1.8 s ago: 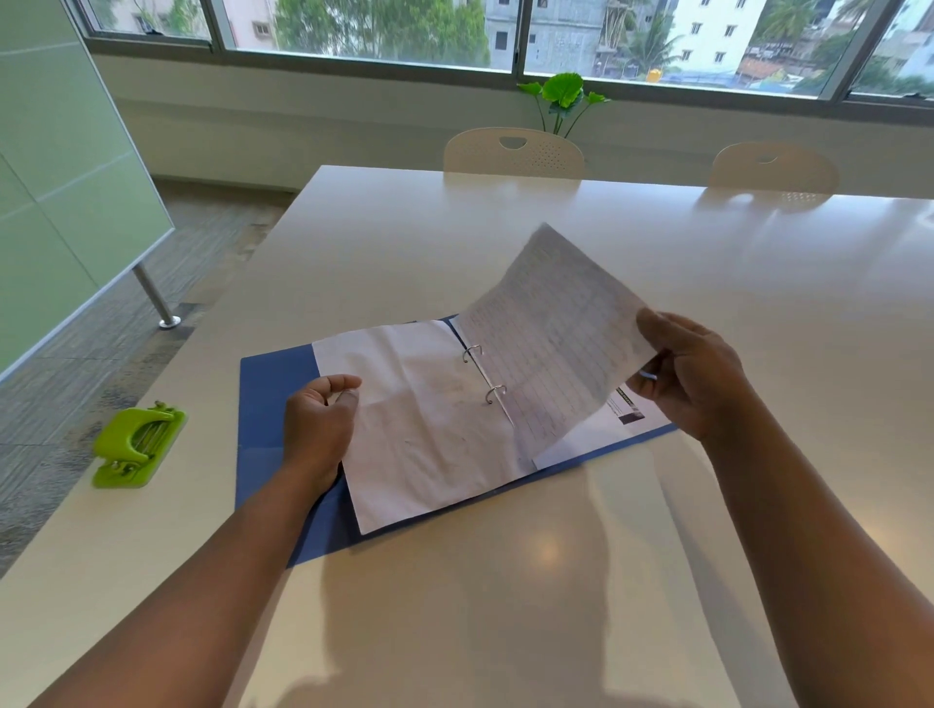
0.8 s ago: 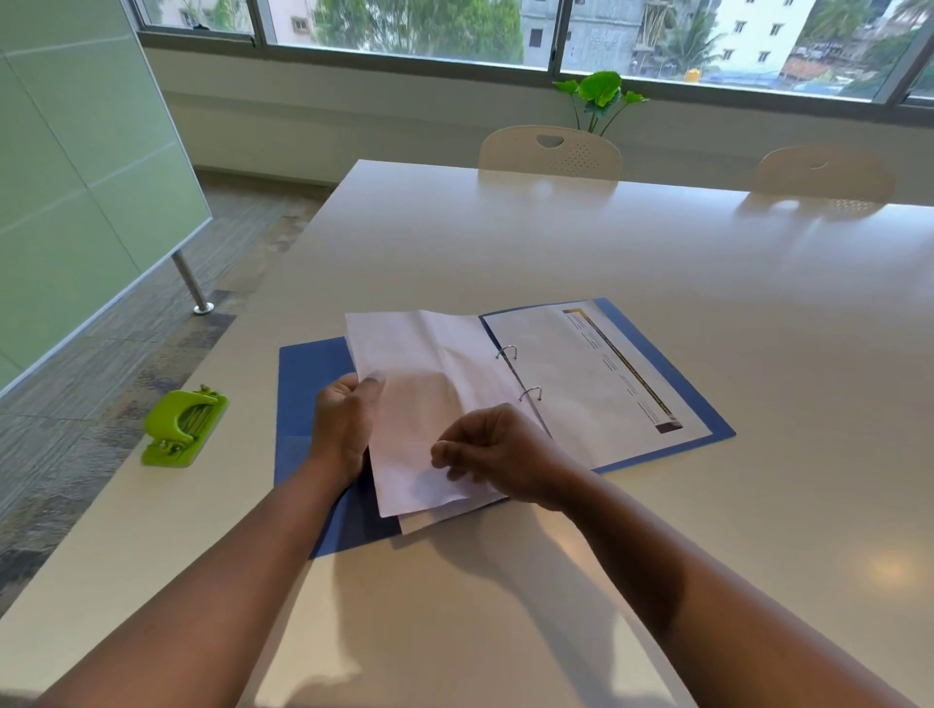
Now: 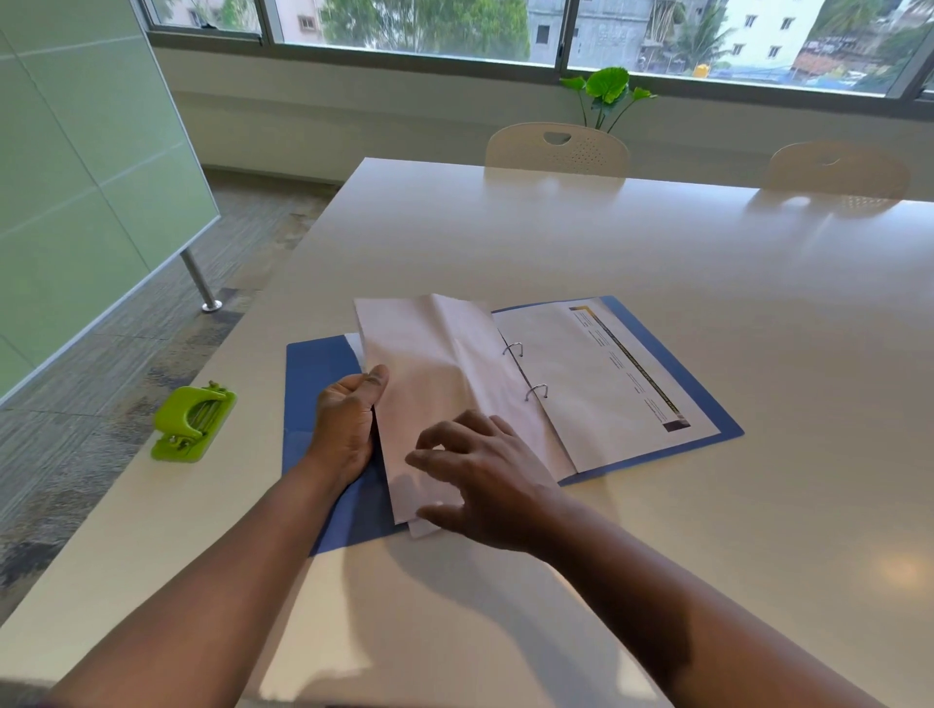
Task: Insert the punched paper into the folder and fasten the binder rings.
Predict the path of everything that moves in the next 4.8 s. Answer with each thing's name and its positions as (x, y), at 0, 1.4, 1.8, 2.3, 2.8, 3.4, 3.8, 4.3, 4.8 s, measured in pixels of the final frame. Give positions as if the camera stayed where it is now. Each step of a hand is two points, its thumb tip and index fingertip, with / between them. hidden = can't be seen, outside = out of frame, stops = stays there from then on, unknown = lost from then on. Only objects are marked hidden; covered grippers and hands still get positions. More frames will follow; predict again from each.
stack of punched papers: (423, 526) (455, 419) (457, 418) (460, 416) (442, 488) (453, 412) stops
handwritten punched sheet: (452, 394) (602, 333) (606, 370) (588, 311) (443, 379) (450, 397) (452, 398) (455, 404) (456, 405)
printed sheet with dark stripe: (606, 380) (606, 380) (606, 380) (606, 380) (606, 380) (606, 380) (606, 380) (603, 376) (600, 335)
left hand: (382, 366)/(392, 388) (390, 366)/(366, 402) (375, 383)/(373, 398) (376, 366)/(390, 379) (374, 358)/(399, 382) (400, 382)/(390, 392) (398, 396)/(365, 360) (393, 400)/(368, 346) (390, 398)/(403, 372)
right hand: (419, 511)/(410, 458) (658, 381)/(654, 388) (652, 407)/(671, 405) (626, 342)/(634, 356) (471, 447)/(463, 444) (594, 399)/(627, 385) (633, 425)/(697, 418) (652, 402)/(676, 398) (636, 316)/(631, 320)

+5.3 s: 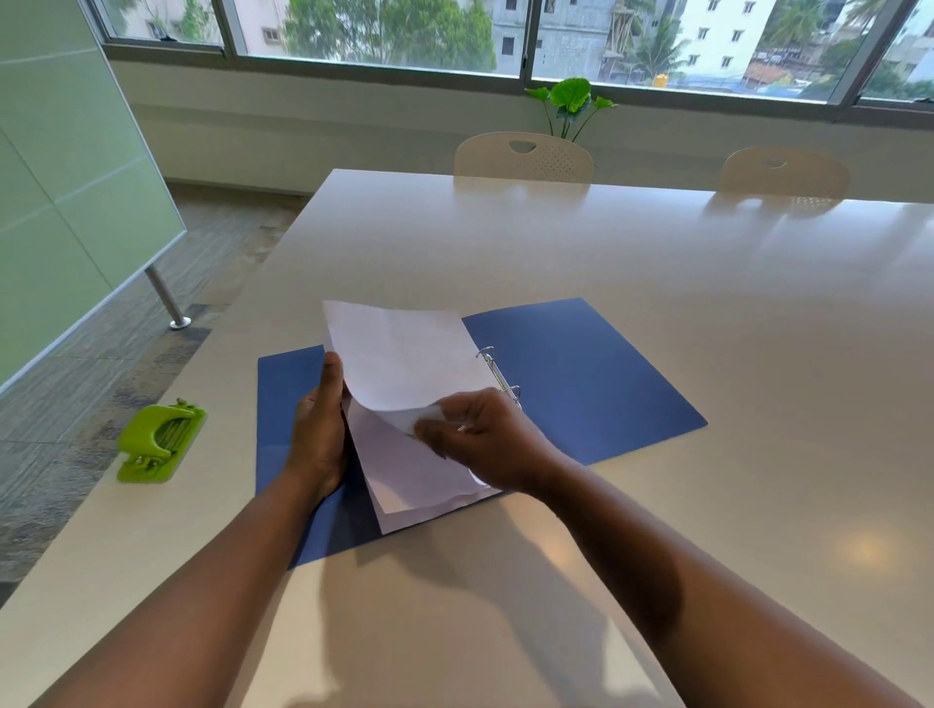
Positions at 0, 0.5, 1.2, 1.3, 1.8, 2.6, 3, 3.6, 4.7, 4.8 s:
blue ring binder: (474, 419) (474, 419) (474, 419) (474, 419) (474, 419) (474, 419) (474, 419) (462, 402) stops
stack of punched papers: (420, 467) (414, 415) (423, 409) (427, 411) (482, 342) (595, 359) (593, 388) stops
printed sheet with dark stripe: (412, 372) (414, 409) (422, 406) (425, 409) (476, 344) hidden hidden hidden hidden hidden
left hand: (338, 361)/(371, 376) (367, 399)/(348, 390) (379, 382)/(374, 370) (395, 386)/(398, 380) (460, 322)/(462, 304) (522, 397)/(504, 362) (521, 399)/(505, 366) (513, 409)/(506, 368) (430, 369)/(403, 361) (405, 371)/(365, 363)
right hand: (422, 425)/(433, 448) (462, 430)/(470, 408) (480, 440)/(492, 410) (482, 436)/(495, 407) (539, 408)/(531, 360) (617, 397)/(634, 384) (641, 390)/(689, 342) (591, 407)/(628, 383) (495, 398)/(497, 388) (497, 399)/(497, 389)

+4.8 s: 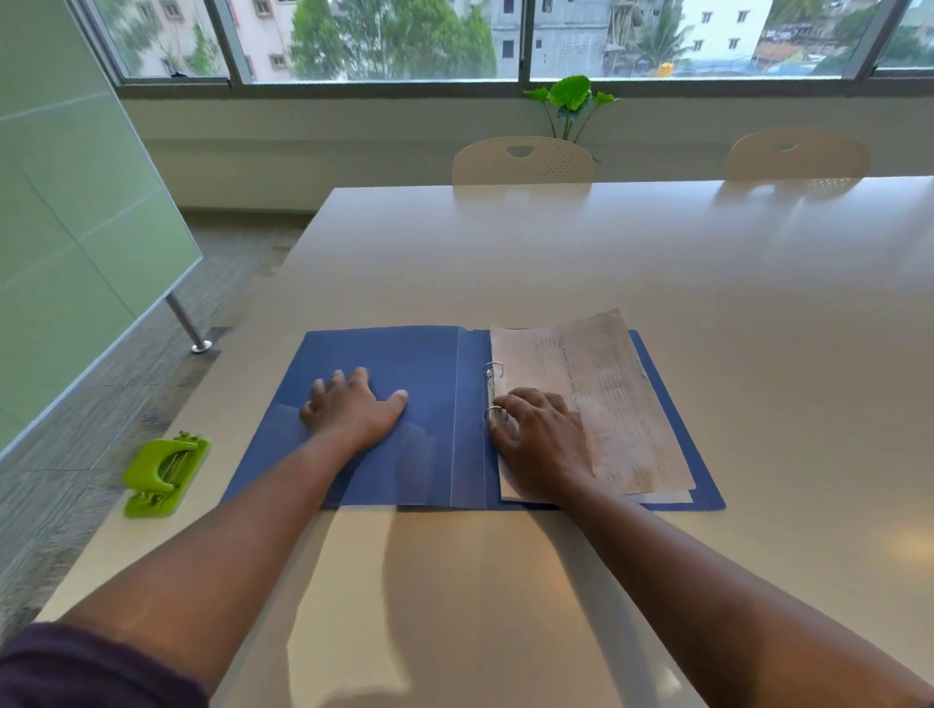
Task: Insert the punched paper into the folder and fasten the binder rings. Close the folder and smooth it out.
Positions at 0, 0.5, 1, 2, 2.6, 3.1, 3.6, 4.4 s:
blue ring binder: (467, 420) (467, 419) (467, 417) (548, 374) (578, 409) (528, 388) (470, 378) (471, 374)
left hand: (402, 390)/(363, 384) (354, 382)/(297, 392) (284, 366)/(266, 369) (502, 340)/(507, 321) (530, 412)/(494, 373) (469, 399)/(465, 379) (426, 378)/(400, 344) (447, 377)/(446, 345)
right hand: (495, 414)/(497, 403) (500, 414)/(499, 414) (505, 411)/(498, 416) (639, 321)/(615, 335) (630, 426)/(671, 424) (572, 407)/(613, 391) (523, 389)/(565, 370) (519, 379)/(527, 370)

